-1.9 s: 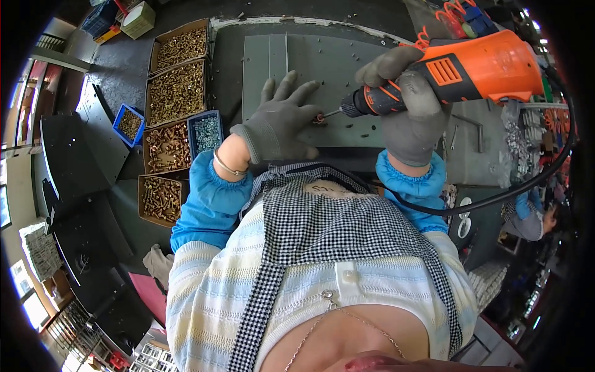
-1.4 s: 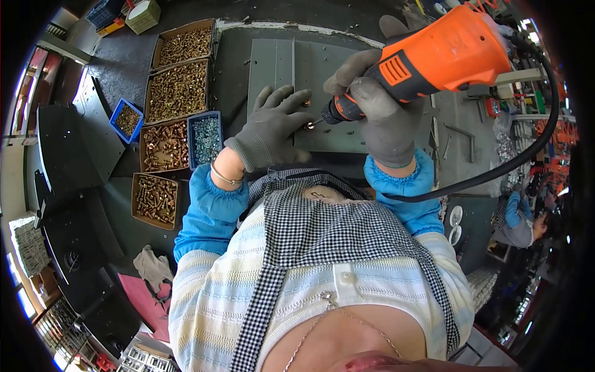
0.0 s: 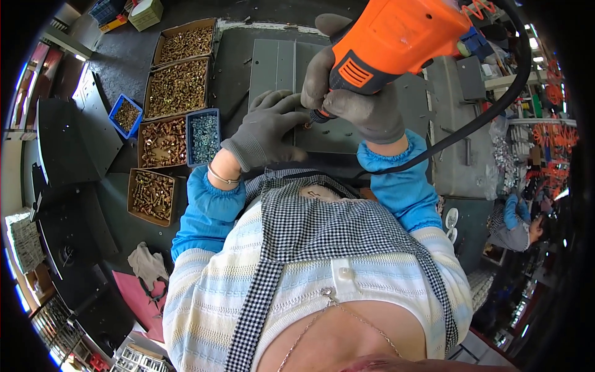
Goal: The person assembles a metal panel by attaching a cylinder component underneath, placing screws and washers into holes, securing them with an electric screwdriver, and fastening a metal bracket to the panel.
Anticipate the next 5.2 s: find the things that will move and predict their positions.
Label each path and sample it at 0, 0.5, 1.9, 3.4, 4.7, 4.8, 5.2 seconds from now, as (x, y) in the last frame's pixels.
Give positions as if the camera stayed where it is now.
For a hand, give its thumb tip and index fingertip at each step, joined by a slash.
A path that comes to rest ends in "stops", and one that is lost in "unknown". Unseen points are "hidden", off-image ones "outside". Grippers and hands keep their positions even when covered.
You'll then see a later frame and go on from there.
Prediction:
orange electric screwdriver: (381, 48) (386, 46) (401, 56) (364, 37) (365, 40) (364, 43) (377, 49)
left hand: (296, 156)/(309, 117) (258, 132)/(276, 134) (276, 138)/(289, 135) (276, 139)/(290, 137) (273, 139)/(286, 134) stops
right hand: (322, 98)/(313, 18) (384, 94)/(338, 6) (446, 87)/(364, 12) (318, 77)/(314, 23) (316, 73)/(322, 23) (317, 73)/(322, 23) (372, 71)/(329, 8)

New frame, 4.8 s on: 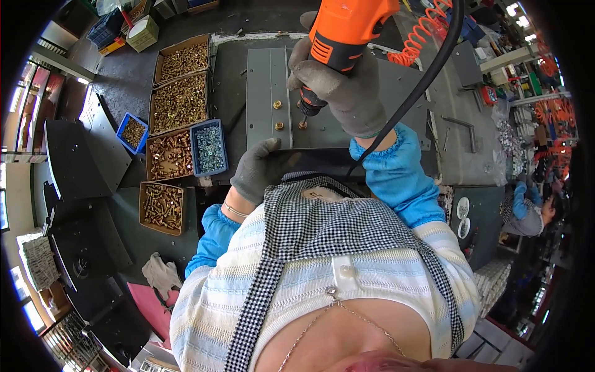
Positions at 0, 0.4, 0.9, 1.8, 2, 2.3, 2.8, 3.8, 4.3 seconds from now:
orange electric screwdriver: (339, 37) (343, 38) (340, 32) (376, 51) (372, 60) (361, 45) (360, 48) (363, 42) (500, 89)
left hand: (273, 142)/(285, 136) (273, 141)/(286, 134) (272, 142)/(286, 138) (269, 141)/(283, 136) (270, 147)/(284, 142) (269, 142)/(283, 136) (271, 141)/(284, 136) (270, 141)/(283, 135) (255, 141)/(267, 132)
right hand: (299, 71)/(299, 25) (339, 58)/(297, 10) (366, 30)/outside (353, 89)/(334, 13) (363, 117)/(337, 22) (425, 29)/(340, 6) (381, 35)/outside (304, 69)/(315, 26) (442, 97)/(440, 37)

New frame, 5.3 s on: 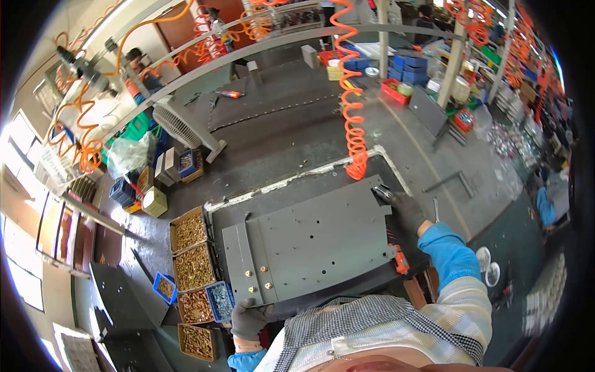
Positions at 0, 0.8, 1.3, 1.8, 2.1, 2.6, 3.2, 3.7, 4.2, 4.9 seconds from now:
silver pneumatic screwdriver: (385, 194) (443, 120) (377, 198) (275, 258) (232, 280) (204, 269) (202, 278) (192, 242) (190, 243) (204, 254)
left hand: (245, 302)/(253, 289) (246, 300)/(257, 292) (246, 298)/(259, 288) (249, 292)/(228, 271) (272, 292)/(255, 265) (273, 292)/(255, 263) (273, 292)/(256, 264) (266, 290)/(251, 265) (265, 287)/(249, 261) (267, 292)/(253, 267)
right hand: (392, 217)/(388, 205) (436, 120)/(438, 106) (393, 189)/(382, 135) (280, 259)/(248, 212) (254, 292)/(202, 254) (200, 283)/(183, 226) (199, 291)/(182, 241) (192, 284)/(190, 259) (194, 285)/(186, 252) (196, 292)/(193, 271)

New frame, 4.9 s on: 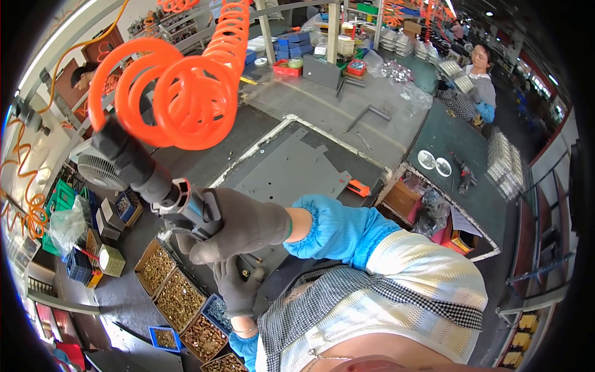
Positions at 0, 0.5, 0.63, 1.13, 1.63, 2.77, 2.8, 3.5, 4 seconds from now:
silver pneumatic screwdriver: (191, 212) (207, 211) (197, 232) (209, 217) (203, 222) (203, 217) (202, 219) (206, 212) (219, 171)
right hand: (199, 262)/(185, 242) (203, 242)/(174, 196) (222, 254)/(175, 220) (203, 247)/(178, 199) (197, 246)/(167, 201) (218, 241)/(178, 207) (225, 245)/(183, 213) (198, 237)/(173, 199) (202, 183)/(183, 153)

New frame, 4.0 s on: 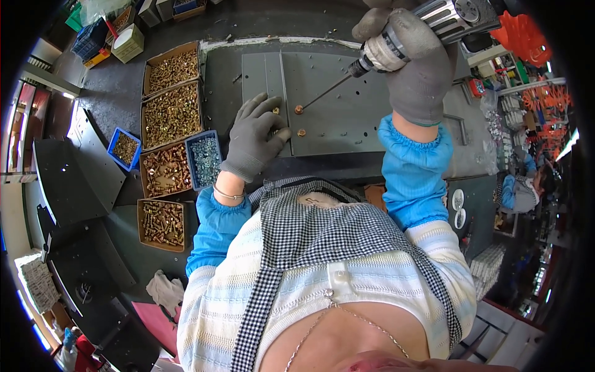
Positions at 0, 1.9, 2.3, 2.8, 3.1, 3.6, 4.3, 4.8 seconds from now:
silver pneumatic screwdriver: (426, 33) (376, 7) (368, 13) (363, 2) (382, 9) (386, 11) (403, 21) (301, 10)
left hand: (285, 135)/(278, 128) (290, 127)/(284, 104) (291, 130)/(278, 103) (289, 135)/(279, 106) (289, 139)/(279, 107) (284, 135)/(273, 104) stops
right hand: (401, 19)/outside (358, 6)/outside (359, 8)/outside (338, 13)/outside (358, 21)/outside (381, 6)/outside (370, 21)/outside outside

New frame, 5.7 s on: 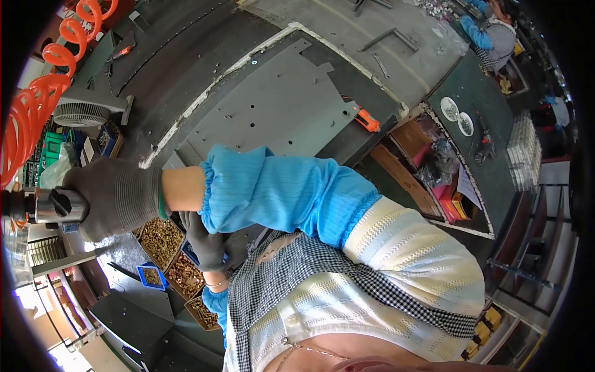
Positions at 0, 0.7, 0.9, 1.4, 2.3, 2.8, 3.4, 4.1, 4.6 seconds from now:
silver pneumatic screwdriver: (63, 205) (61, 218) (58, 219) (70, 176) (111, 204) (109, 215) (114, 212) (123, 194) (117, 257)
left hand: (217, 214)/(194, 198) (203, 232)/(192, 220) (226, 234)/(214, 220) (222, 213)/(203, 196) unknown
right hand: (94, 233)/(82, 207) (91, 235)/(81, 180) (86, 240)/(77, 181) (94, 227)/(89, 211) (85, 221)/(73, 198) (85, 227)/(74, 208) (91, 230)/(71, 179) (106, 212)/(75, 157) (117, 274)/(69, 226)

